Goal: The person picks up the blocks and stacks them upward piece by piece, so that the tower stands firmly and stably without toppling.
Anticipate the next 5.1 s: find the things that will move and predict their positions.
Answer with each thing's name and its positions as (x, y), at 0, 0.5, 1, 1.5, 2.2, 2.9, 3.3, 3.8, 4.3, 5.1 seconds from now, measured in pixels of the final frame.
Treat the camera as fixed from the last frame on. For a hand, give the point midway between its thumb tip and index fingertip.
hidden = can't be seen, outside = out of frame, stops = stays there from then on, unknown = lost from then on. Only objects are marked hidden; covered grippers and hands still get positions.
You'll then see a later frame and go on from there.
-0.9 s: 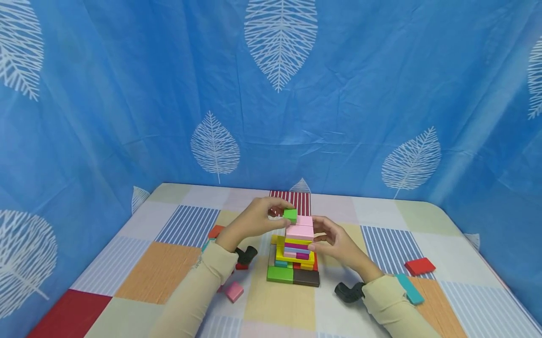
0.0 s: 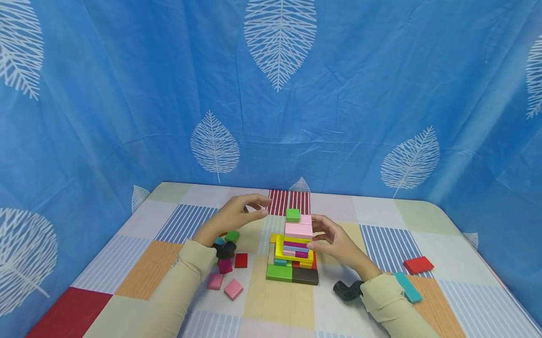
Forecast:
green square block: (232, 237) (233, 235) (236, 231) (251, 215) (277, 201) (306, 211) stops
left hand: (271, 210) (235, 235) (238, 235) (252, 219) (279, 202) (309, 215) (310, 218) (305, 217) (268, 231) (243, 264)

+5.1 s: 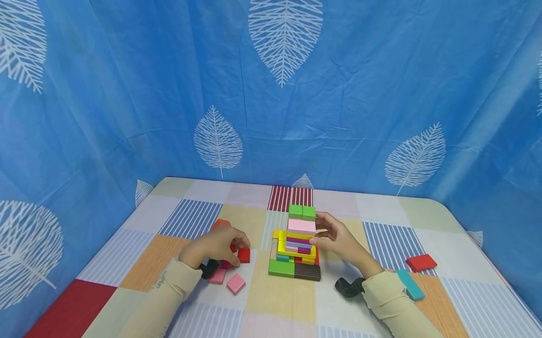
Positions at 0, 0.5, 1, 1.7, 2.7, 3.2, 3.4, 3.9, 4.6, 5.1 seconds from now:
red square block: (244, 254) (247, 257) (262, 229) (289, 219) (295, 220) stops
pink square block: (236, 284) (236, 284) (236, 284) (236, 284) (236, 284) (236, 284) (236, 284) (236, 283) (259, 246) (284, 220)
left hand: (246, 260) (246, 260) (260, 234) (288, 222) (286, 227) (260, 262) (248, 277) (235, 287) (259, 249) (283, 221)

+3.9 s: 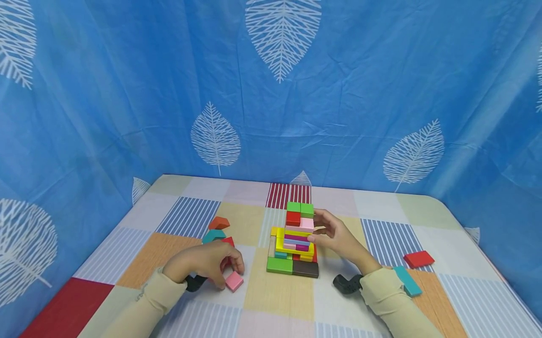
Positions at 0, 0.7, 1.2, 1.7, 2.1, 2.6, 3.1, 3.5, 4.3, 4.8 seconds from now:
pink square block: (234, 281) (257, 244) (282, 218) (307, 219) stops
left hand: (233, 285) (257, 247) (281, 219) (307, 220) (308, 222) (297, 209) (291, 213) (287, 213) (230, 242) (233, 247)

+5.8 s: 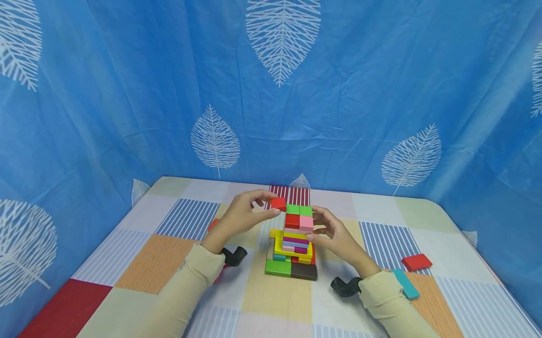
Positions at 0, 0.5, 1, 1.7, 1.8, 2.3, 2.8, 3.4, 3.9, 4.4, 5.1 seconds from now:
red square block: (278, 204) (292, 205) stops
magenta square block: (225, 260) (225, 260) (225, 260) (225, 260) (225, 260) (225, 260) (241, 244) (273, 199) (304, 201) (310, 206) (307, 209)
left hand: (279, 206) (294, 206) (295, 207) (261, 232) (252, 240) (226, 261) (242, 249) (277, 202) (308, 204) (313, 209) (302, 204)

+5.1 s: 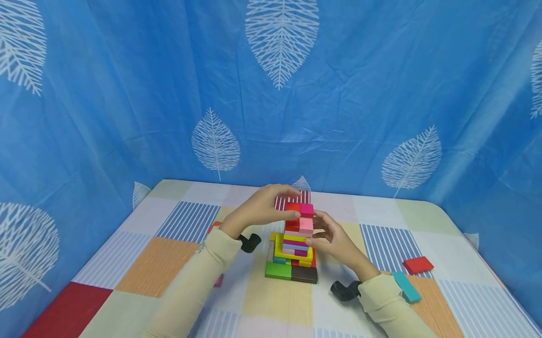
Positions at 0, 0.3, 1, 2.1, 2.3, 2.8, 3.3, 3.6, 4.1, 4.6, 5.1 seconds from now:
lime green square block: hidden hidden (213, 255) (255, 229) (267, 221) (288, 224) (293, 222) stops
pink square block: (218, 281) (218, 281) (218, 281) (218, 281) (218, 281) (218, 281) (218, 281) (218, 281) (218, 281) (220, 273) (266, 225)
left hand: (301, 206) (273, 214) (216, 260) (257, 233) (271, 225) (290, 225) (294, 223) (287, 226) (226, 280) (222, 279) (269, 229)

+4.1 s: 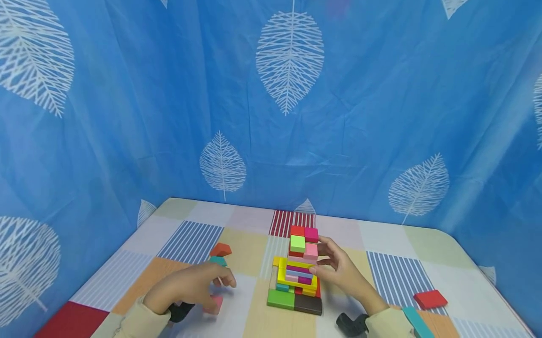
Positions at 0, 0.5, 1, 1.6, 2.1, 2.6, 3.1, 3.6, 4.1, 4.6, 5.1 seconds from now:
pink square block: (216, 303) (222, 296) (269, 246) (312, 242) stops
left hand: (227, 303) (223, 302) (272, 251) (315, 245) (314, 244) (296, 236) (301, 239) (302, 240) (303, 239) (298, 242) (301, 246)
right hand: (312, 253) (312, 252) (312, 252) (312, 253) (312, 252) (316, 240) (313, 239) (313, 240) (314, 238) (341, 239) (389, 285)

